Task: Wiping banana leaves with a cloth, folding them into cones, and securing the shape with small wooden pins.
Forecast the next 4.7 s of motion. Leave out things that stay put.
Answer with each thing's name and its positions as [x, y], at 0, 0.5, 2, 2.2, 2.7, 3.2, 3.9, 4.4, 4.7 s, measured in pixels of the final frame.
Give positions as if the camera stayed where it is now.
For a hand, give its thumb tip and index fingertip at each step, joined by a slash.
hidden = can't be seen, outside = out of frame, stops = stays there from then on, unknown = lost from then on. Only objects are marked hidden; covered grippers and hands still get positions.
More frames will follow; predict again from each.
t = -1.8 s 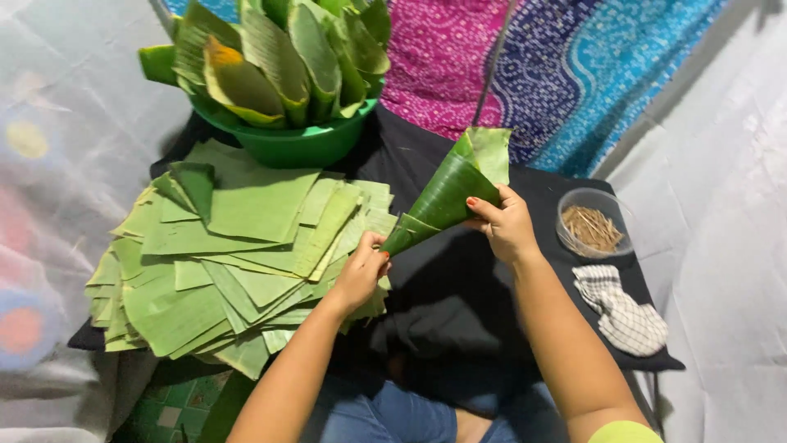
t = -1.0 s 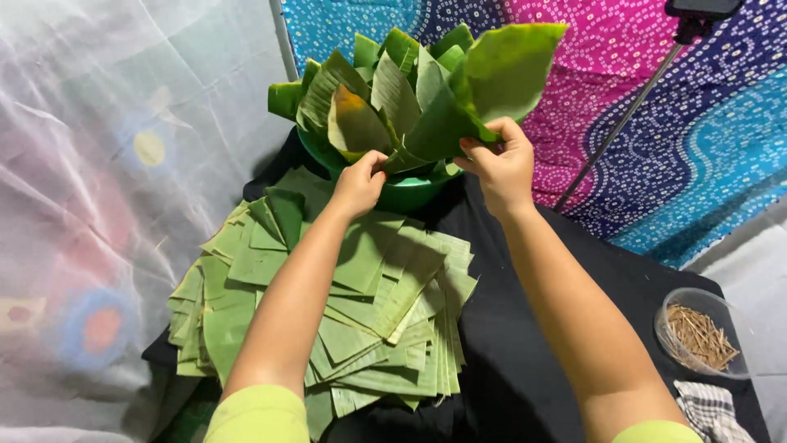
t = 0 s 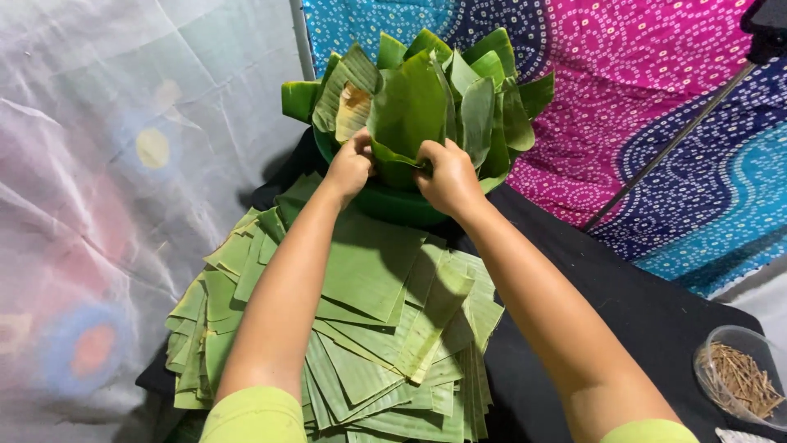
rolled banana leaf cone: [408, 123] [404, 138] [408, 153] stops
rectangular banana leaf sheet: [365, 261] [365, 261] [365, 261] [358, 282] [330, 244] [362, 303] outside outside outside
white checkered cloth: [744, 437] [744, 437] [744, 437] [744, 437] [744, 437] [744, 437] [744, 437] [744, 437] outside
left hand: [367, 163]/[388, 134] [357, 164]/[386, 133] [352, 307]/[359, 292] [333, 264]/[327, 254] [261, 242]/[232, 219] [283, 287]/[253, 248] [499, 403]/[509, 373] [500, 420]/[506, 394] [499, 429]/[504, 421]
right hand: [419, 174]/[420, 162] [420, 186]/[423, 176] [391, 303]/[390, 294] [381, 312]/[377, 311] [385, 325]/[380, 292] [434, 328]/[418, 311] outside outside outside

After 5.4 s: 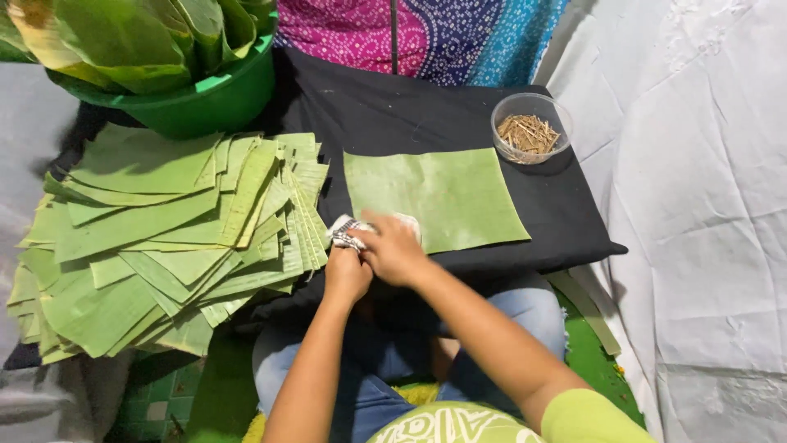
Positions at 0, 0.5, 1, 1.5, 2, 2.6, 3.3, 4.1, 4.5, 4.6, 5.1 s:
rectangular banana leaf sheet: [435, 201] [415, 202] [429, 201] [418, 205] [425, 204] [431, 203] [437, 210] [421, 207] [428, 199] stops
white checkered cloth: [373, 231] [493, 194] [384, 207] [439, 165] [425, 159] [436, 214] [552, 199] [559, 212] [559, 212] [559, 212] [544, 201]
left hand: [367, 261]/[363, 250] [365, 258]/[363, 243] [367, 261]/[363, 248] [370, 262]/[366, 250] [373, 261]/[368, 249] [372, 263]/[368, 250] [386, 276]/[386, 259] [324, 169]/[333, 172] [365, 206]/[344, 177] [369, 233]/[356, 203] [353, 258]/[355, 250]
right hand: [365, 253]/[349, 233] [488, 209]/[483, 192] [385, 221]/[373, 208] [430, 168]/[428, 162] [423, 170]/[411, 159] [434, 231]/[417, 215] [533, 212]/[515, 196] [506, 215]/[507, 205] [504, 208]/[512, 192] [503, 212]/[513, 193] [540, 221]/[536, 203]

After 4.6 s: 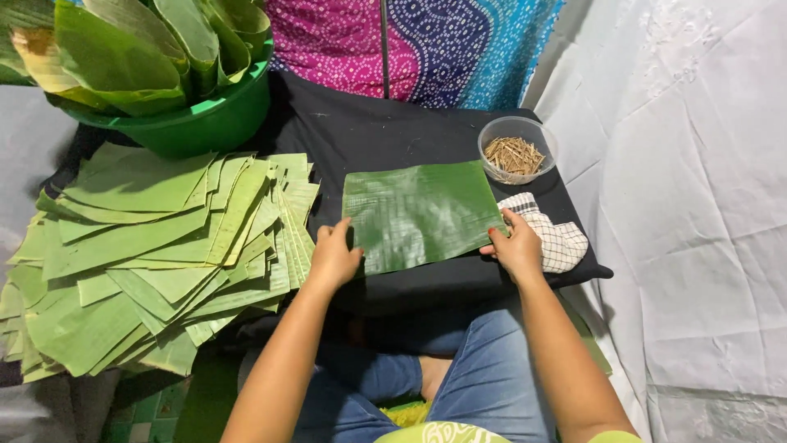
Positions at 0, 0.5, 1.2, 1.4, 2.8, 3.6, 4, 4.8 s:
rectangular banana leaf sheet: [422, 217] [418, 221] [416, 217] [406, 217] [418, 217] [418, 215] [415, 222] [421, 221]
white checkered cloth: [547, 234] [533, 222] [369, 246] [461, 212] [353, 195] [364, 232] [489, 212] [547, 238]
left hand: [360, 252]/[348, 222] [342, 277]/[345, 269] [343, 281]/[345, 276] [341, 281]/[342, 267] [348, 279]/[344, 254] [351, 278]/[346, 256] [349, 278]/[346, 255] [352, 269]/[359, 253]
right hand: [492, 233]/[502, 214] [530, 242]/[525, 224] [377, 262]/[370, 250] [462, 232]/[460, 219] [357, 216]/[347, 203] [370, 251]/[357, 238] [491, 232]/[484, 217] [488, 260]/[476, 238]

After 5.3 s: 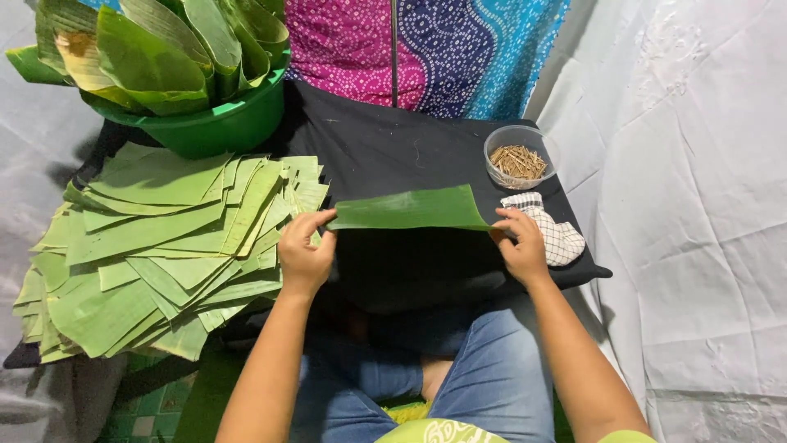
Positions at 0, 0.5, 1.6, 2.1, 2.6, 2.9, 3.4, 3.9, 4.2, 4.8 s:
rectangular banana leaf sheet: [409, 210] [421, 230] [413, 245] [416, 238] [423, 238] [429, 235] [417, 226] [421, 216] [406, 219] [411, 230]
left hand: [330, 230]/[338, 212] [322, 170]/[328, 168] [391, 299]/[370, 305] [367, 238]/[365, 238] [409, 245]/[406, 245] [442, 281]/[433, 264] [387, 270]/[394, 260] [373, 227]/[377, 224] [350, 212]/[349, 224] [367, 226]/[371, 218]
right hand: [496, 231]/[490, 228] [496, 188]/[501, 188] [486, 218]/[485, 208] [482, 231]/[481, 223] [444, 225]/[448, 226] [419, 231]/[421, 234] [428, 231]/[432, 229] [438, 233]/[437, 227] [452, 241]/[445, 238] [443, 252]/[448, 248]

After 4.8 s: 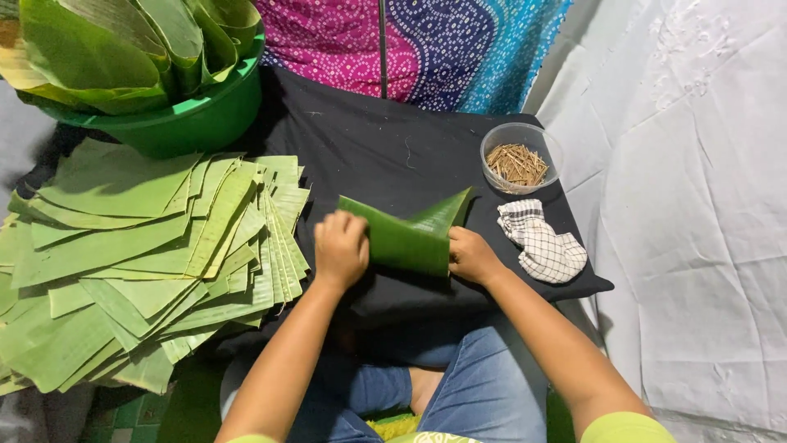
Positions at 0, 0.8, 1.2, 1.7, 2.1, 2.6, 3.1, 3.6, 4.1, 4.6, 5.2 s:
rectangular banana leaf sheet: [408, 237] [429, 237] [429, 245] [433, 234] [401, 199] [404, 200] [399, 193] [421, 185] [428, 182] [403, 182] [394, 185]
left hand: [359, 234]/[364, 226] [381, 268]/[393, 243] [385, 277]/[393, 265] [401, 250]/[407, 274] [396, 224]/[403, 230] [411, 223]/[410, 238] [376, 217]/[407, 223] [423, 233]/[410, 211] [423, 242]/[418, 225] [411, 234]/[408, 221] [409, 236]/[411, 220]
right hand: [442, 259]/[449, 257] [441, 256]/[433, 259] [451, 243]/[443, 245] [458, 240]/[470, 243] [433, 242]/[438, 232] [401, 255]/[404, 255] [401, 238]/[409, 239] [419, 229]/[448, 209] [420, 223]/[454, 193] [449, 219]/[450, 214] [524, 160]/[516, 159]

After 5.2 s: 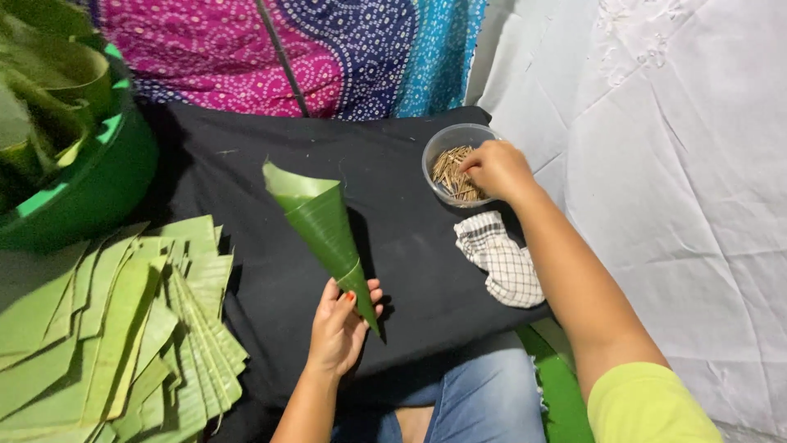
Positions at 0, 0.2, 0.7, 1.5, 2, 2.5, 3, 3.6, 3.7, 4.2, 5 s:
small wooden pin: hidden hidden hidden hidden hidden hidden [455, 161] [461, 163] [457, 168] [365, 290] [364, 291]
left hand: [352, 295]/[355, 270] [352, 291]/[354, 268] [351, 291]/[352, 266] [351, 291]/[351, 266] [354, 291]/[354, 266] [357, 294]/[351, 269] [358, 291]/[352, 268] [354, 292]/[347, 269] [354, 291]/[347, 268] [354, 283]/[345, 258] [355, 288]/[341, 260]
right hand: [474, 172]/[465, 171] [461, 182]/[441, 183] [453, 177]/[433, 173] [443, 172]/[437, 170] [441, 180]/[439, 174] [442, 176]/[447, 173] [463, 173]/[449, 155] [467, 174]/[462, 167] [465, 175]/[463, 168] [369, 287]/[375, 287] [371, 286]/[375, 290]

